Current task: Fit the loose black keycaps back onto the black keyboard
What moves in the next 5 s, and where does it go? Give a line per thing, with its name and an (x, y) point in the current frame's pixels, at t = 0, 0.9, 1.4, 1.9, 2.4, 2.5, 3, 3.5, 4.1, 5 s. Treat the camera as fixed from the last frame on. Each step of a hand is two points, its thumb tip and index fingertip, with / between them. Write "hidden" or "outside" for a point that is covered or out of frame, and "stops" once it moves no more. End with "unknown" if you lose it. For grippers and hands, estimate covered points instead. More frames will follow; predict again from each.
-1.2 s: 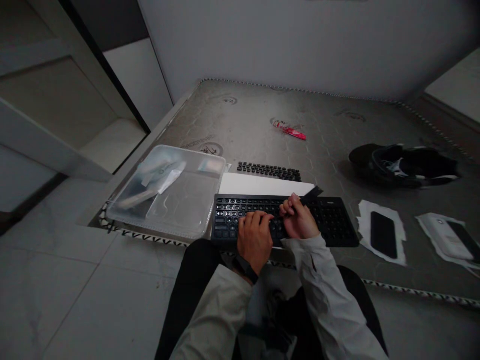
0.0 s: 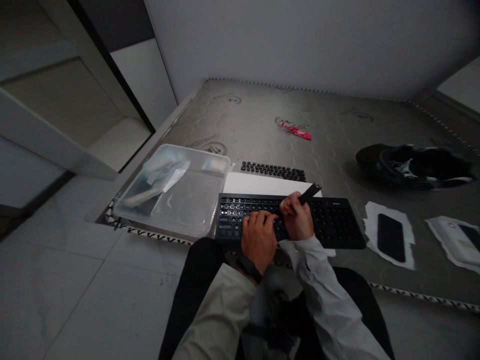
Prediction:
black prying tool: (303, 198) (303, 199) (297, 213) (292, 226) (310, 211) (312, 212) (315, 210) (321, 204) (305, 215) (302, 223)

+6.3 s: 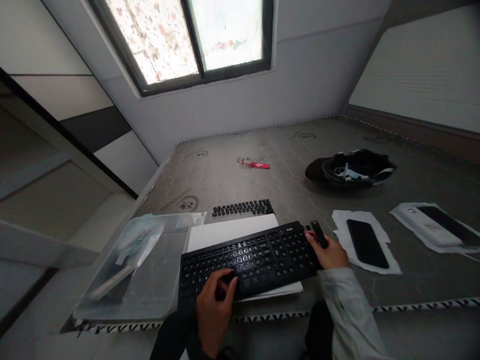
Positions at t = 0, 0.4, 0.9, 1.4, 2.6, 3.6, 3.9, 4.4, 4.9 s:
black keyboard: (250, 267) (251, 263) (256, 261) (267, 257) stops
small square black keycap: (224, 282) (237, 220) (287, 194) stops
left hand: (233, 280)/(230, 274) (235, 221)/(232, 220) (242, 202)/(239, 204) (273, 206)/(275, 205) (281, 211)/(283, 209) (281, 214)/(288, 208) (283, 211)/(284, 207) (272, 208)/(272, 205) (270, 210)/(269, 206)

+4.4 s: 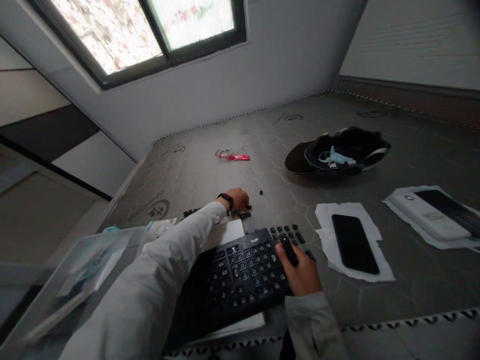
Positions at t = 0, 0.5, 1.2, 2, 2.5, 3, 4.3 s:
left hand: (245, 210)/(246, 206) (243, 212)/(243, 208) (246, 213)/(244, 209) (245, 220)/(245, 218) (243, 220)/(242, 220) (243, 219)/(239, 219) (240, 215)/(240, 219)

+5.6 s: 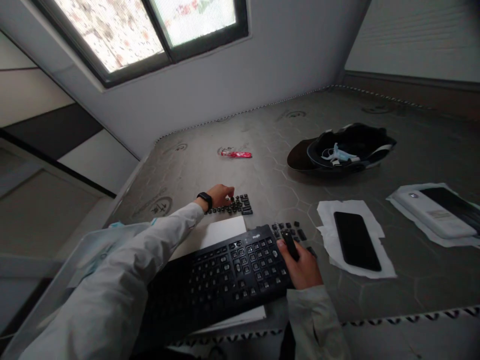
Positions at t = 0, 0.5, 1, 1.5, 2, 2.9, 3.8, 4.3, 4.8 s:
black keyboard: (221, 279) (209, 286) stops
left hand: (229, 202)/(232, 197) (214, 221)/(214, 218) (216, 221)/(216, 217) (213, 221)/(220, 219) (217, 222)/(218, 217) (223, 215)/(222, 211) (219, 212)/(221, 210) (218, 211)/(219, 212) (218, 209)/(215, 211)

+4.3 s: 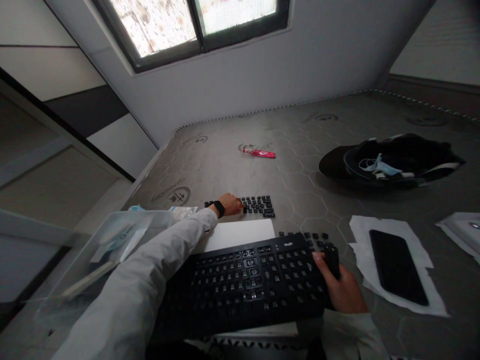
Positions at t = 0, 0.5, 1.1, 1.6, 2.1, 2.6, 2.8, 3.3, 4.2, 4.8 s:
black keyboard: (235, 288) (235, 288) (241, 281) (213, 311) (212, 307) stops
black prying tool: (332, 262) (332, 263) (330, 260) (362, 312) (221, 296) (211, 296) (212, 294) (210, 293) (215, 289) (211, 287)
left hand: (240, 209)/(239, 209) (239, 207)/(236, 208) (219, 240)/(223, 234) (187, 304)/(196, 293) (189, 314)/(197, 298) (189, 313)/(196, 301) stops
right hand: (316, 255)/(311, 258) (316, 255)/(312, 258) (315, 256)/(314, 259) (318, 280)/(322, 291) (215, 286)/(224, 305) (205, 282)/(214, 300) (205, 281)/(212, 298) (203, 282)/(211, 293) (207, 282)/(216, 291) (202, 280)/(211, 288)

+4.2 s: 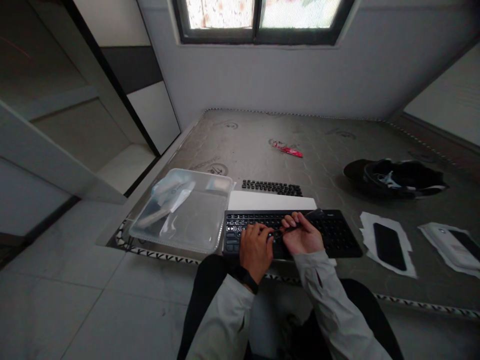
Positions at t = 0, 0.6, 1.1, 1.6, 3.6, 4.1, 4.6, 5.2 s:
black prying tool: (303, 220) (300, 218) (297, 214) hidden (370, 269) (372, 264) stops
left hand: (271, 238)/(275, 232) (271, 238)/(274, 233) (271, 239)/(275, 232) (270, 238)/(273, 233) (266, 232)/(271, 224) (278, 239)/(272, 232) (270, 232)/(269, 224) (272, 233)/(272, 225)
right hand: (298, 215)/(300, 223) (294, 213)/(296, 221) (288, 213)/(291, 217) unknown

